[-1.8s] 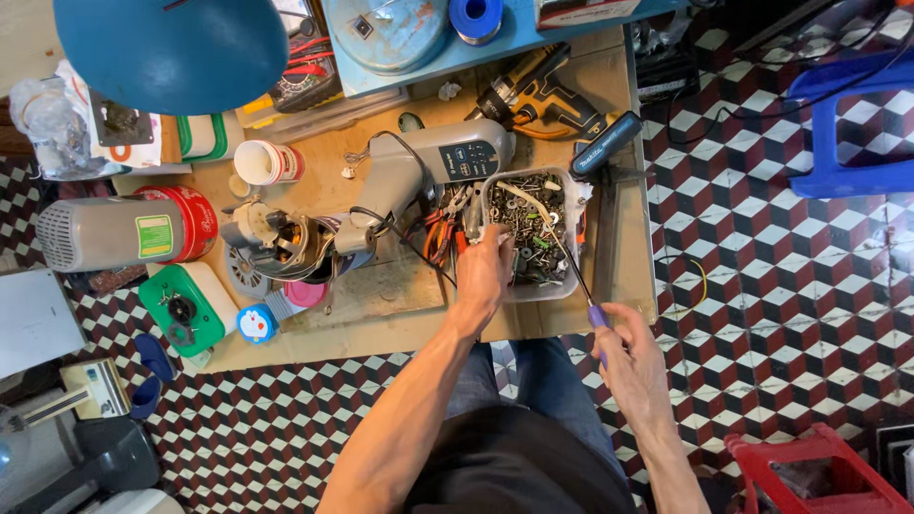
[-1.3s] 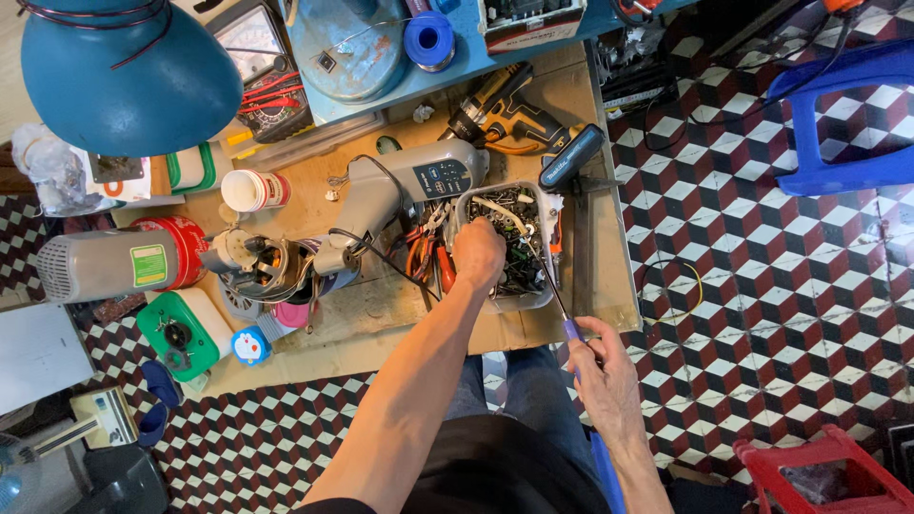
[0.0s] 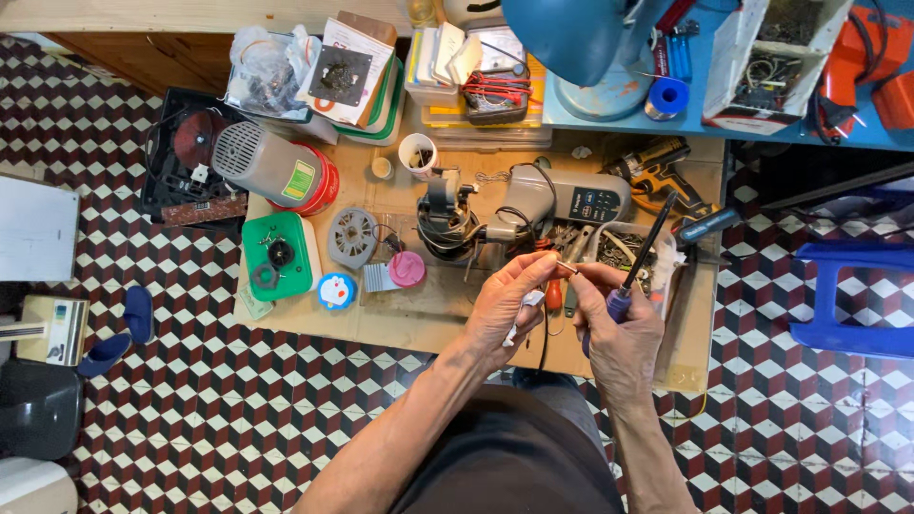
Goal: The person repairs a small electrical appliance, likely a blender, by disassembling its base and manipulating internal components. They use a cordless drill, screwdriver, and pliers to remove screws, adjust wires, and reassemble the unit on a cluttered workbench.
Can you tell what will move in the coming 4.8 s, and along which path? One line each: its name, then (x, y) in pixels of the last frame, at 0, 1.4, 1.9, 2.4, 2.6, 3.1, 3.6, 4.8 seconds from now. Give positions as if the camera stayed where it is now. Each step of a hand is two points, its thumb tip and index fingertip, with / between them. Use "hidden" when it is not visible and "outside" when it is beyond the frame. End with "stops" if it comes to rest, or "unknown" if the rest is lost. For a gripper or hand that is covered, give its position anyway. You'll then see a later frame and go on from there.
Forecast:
purple-handled screwdriver: (627, 286) (519, 222) (491, 220) (464, 223) (461, 224) (544, 291) (533, 296) (456, 206)
crumpled white tissue: (526, 307) (390, 311) (381, 318) (392, 314) hidden hidden hidden hidden
left hand: (541, 261)/(554, 260) (393, 245)/(413, 251) (384, 264)/(384, 276) (405, 253)/(413, 257) (425, 257)/(424, 241) (442, 254)/(448, 221) (432, 269)/(447, 241) (436, 273)/(439, 241)
right hand: (579, 281)/(581, 269) (490, 226)/(491, 228) (471, 224)/(476, 226) (451, 224)/(460, 221) (447, 230)/(457, 219) (522, 297)/(542, 295) (523, 327)/(543, 295) (462, 183)/(489, 164)

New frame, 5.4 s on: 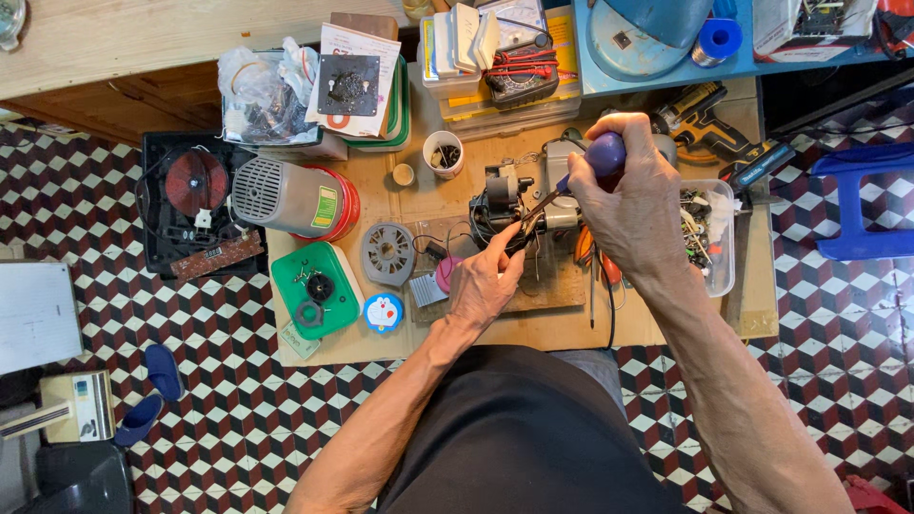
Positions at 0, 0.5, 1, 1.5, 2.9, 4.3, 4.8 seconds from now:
purple-handled screwdriver: (567, 183) (534, 161) (521, 118) (532, 148) (530, 127) (545, 145) (550, 153)
left hand: (520, 256)/(518, 223) (514, 244)/(512, 216) (550, 183)/(519, 151) (543, 172)/(537, 158) (544, 154)/(542, 136) (552, 172)/(531, 146) (516, 217)/(497, 148)
right hand: (570, 156)/(600, 135) (520, 139)/(538, 97) (486, 107)/(502, 55) (503, 118)/(504, 93) (502, 124)/(504, 85) (515, 120)/(553, 107) (527, 114)/(568, 113)

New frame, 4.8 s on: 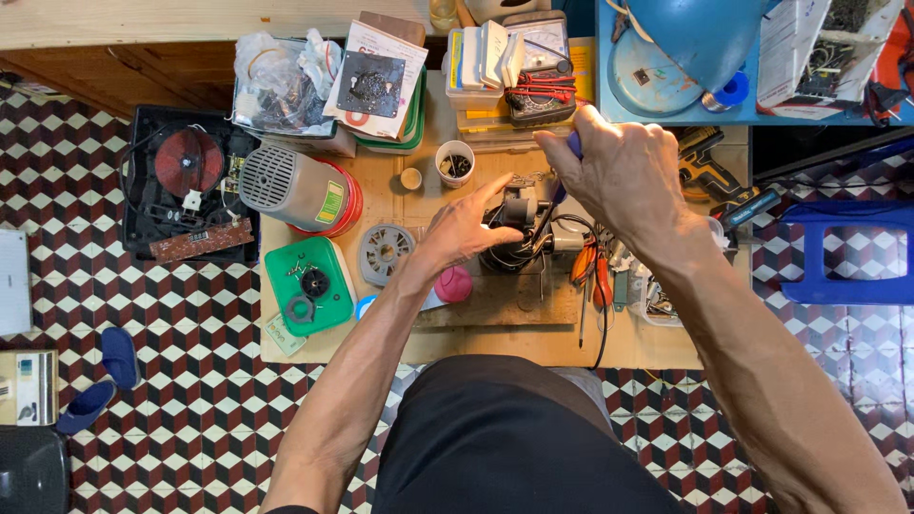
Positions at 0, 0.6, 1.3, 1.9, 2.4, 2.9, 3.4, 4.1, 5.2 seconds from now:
purple-handled screwdriver: (563, 183) (570, 213) (604, 256) (666, 276) stops
yellow and black cordless drill: (704, 163) (704, 163) (704, 163) (704, 163) (678, 175) (779, 213) (757, 377) (678, 351) (673, 191)
electric motor with wires: (514, 228) (513, 234) (523, 242) (518, 243) (512, 234) (518, 233) (532, 236) (538, 235) (540, 232)
left hand: (520, 239)/(508, 170) (518, 246)/(512, 190) (520, 263)/(514, 201) (513, 270)/(501, 209) (507, 267)/(492, 209) (516, 259)/(502, 202) (533, 267)/(525, 205) stops
right hand: (550, 144)/(587, 148) (540, 222)/(589, 210) (621, 254)/(627, 249) (726, 281)/(735, 276) (682, 186)/(698, 168) (742, 243)/(748, 241) (710, 355)/(711, 336) (633, 354)/(649, 337) (625, 247)/(630, 221)

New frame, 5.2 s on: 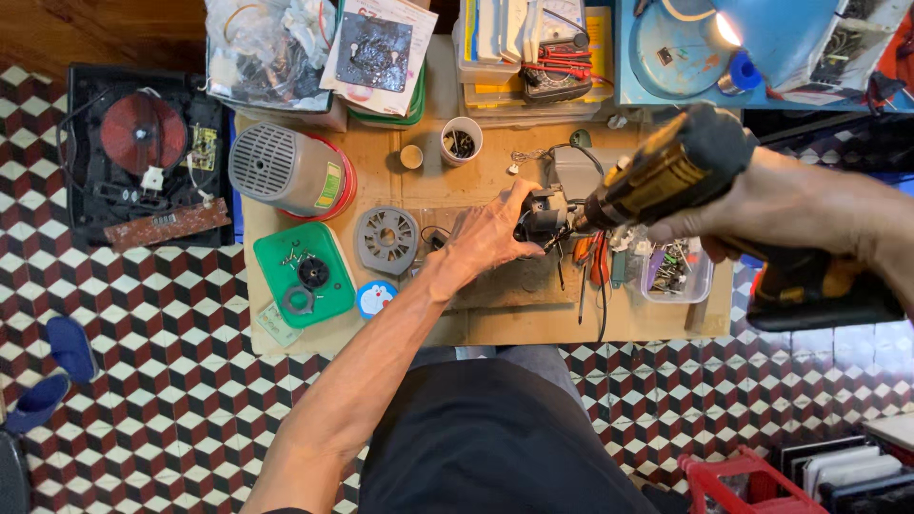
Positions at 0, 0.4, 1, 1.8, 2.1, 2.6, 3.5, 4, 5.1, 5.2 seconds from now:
yellow and black cordless drill: (700, 186) (666, 143) (653, 135) (647, 141) (644, 143) (642, 178) (847, 264) (731, 237) (772, 157) (758, 151)
left hand: (539, 252)/(536, 186) (527, 243)/(520, 177) (529, 239)/(521, 176) (531, 242)/(523, 179) (532, 244)/(522, 179) (533, 243)/(526, 181) (528, 240)/(513, 183) (523, 236)/(487, 185) (438, 363)/(436, 379) (434, 367)/(436, 388)
right hand: (645, 240)/(645, 211) (635, 194)/(651, 188) (640, 198)/(636, 182) (638, 201)/(629, 185) (669, 185)/(631, 192) (660, 216)/(579, 164) (795, 266)/(801, 249) (706, 224)/(692, 216) (743, 156)/(715, 166) (725, 149)/(701, 163)

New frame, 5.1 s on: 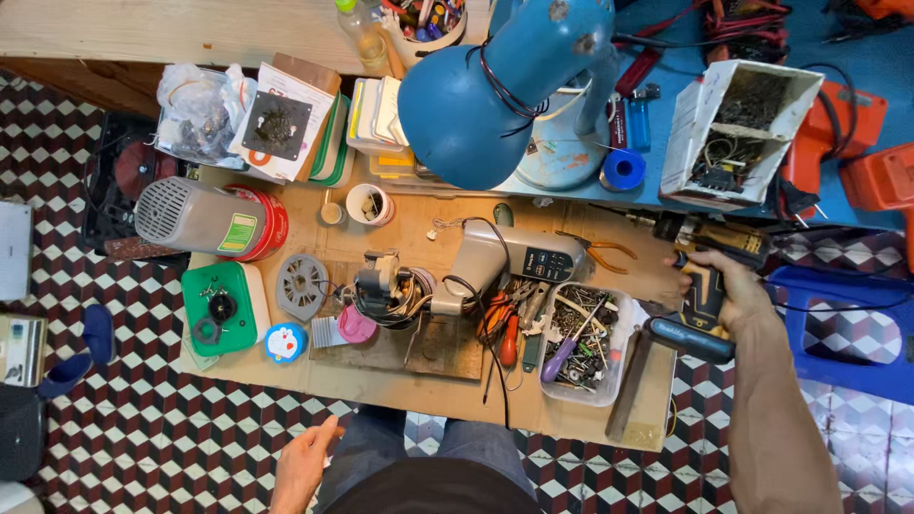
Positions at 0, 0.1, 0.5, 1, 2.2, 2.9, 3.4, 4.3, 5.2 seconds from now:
yellow and black cordless drill: (710, 257) (697, 249) (658, 255) (661, 228) stops
electric motor with wires: (388, 290) (388, 290) (388, 290) (388, 290) (388, 290) (397, 281) (395, 288) (437, 384) (403, 427)
grey appliance housing with control panel: (511, 256) (511, 256) (511, 256) (511, 256) (511, 256) (511, 256) (502, 268) (484, 294) (484, 312)
red and black handled pliers: (526, 307) (526, 307) (526, 307) (527, 311) (519, 361) hidden hidden (425, 447) (494, 274)
crumpled white tissue: hidden hidden (367, 418) (413, 377) (450, 429) stops
left hand: (332, 417)/(338, 432) (330, 420)/(336, 441) (364, 397)/(370, 388) (413, 346)/(422, 355) (380, 316)/(403, 322) (403, 308)/(417, 306) (409, 310)/(427, 301) (405, 350)/(440, 354) (406, 468)/(415, 387)
right hand: (692, 250)/(667, 256) (674, 240)/(653, 250) (628, 230)/(629, 229) (507, 314)/(510, 324) (564, 355)/(569, 335) (404, 279)/(411, 237) (412, 309)/(406, 260) (464, 464)/(454, 413) (479, 295)/(511, 229)

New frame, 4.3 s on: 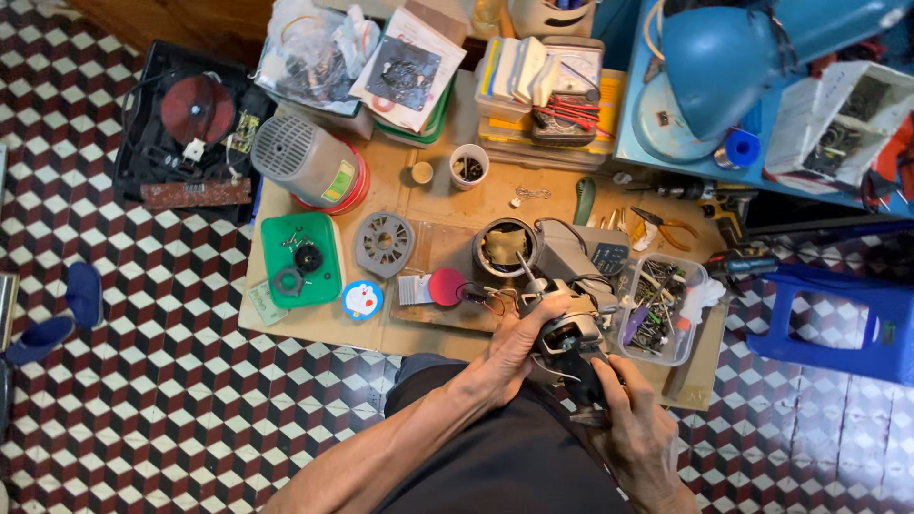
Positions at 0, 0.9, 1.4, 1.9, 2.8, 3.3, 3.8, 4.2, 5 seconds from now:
electric motor with wires: (566, 336) (544, 372) (516, 323) (561, 248) (542, 319) (594, 335) (596, 344) (614, 330) (622, 317)
grey appliance housing with control panel: (578, 261) (561, 281) (593, 247) (593, 309) (542, 298) hidden hidden hidden hidden
red and black handled pliers: (617, 377) (606, 228) (678, 250) (567, 372) (651, 365) (708, 361) (688, 336) (865, 404) (774, 358)
left hand: (559, 299)/(570, 308) (571, 403)/(553, 336) (543, 346)/(516, 284) (597, 263)/(558, 208) (565, 358)/(558, 287) (601, 376)/(620, 297) (600, 389)/(622, 308) (618, 369)/(632, 291) (629, 355)/(644, 277)
right hand: (590, 408)/(600, 358) (593, 259)/(623, 200) (655, 257)/(687, 256) (567, 369)/(572, 356) (482, 355)/(477, 339) (698, 344)/(684, 315) (668, 322)/(655, 314) (838, 381)/(844, 346) (758, 358)/(761, 347)

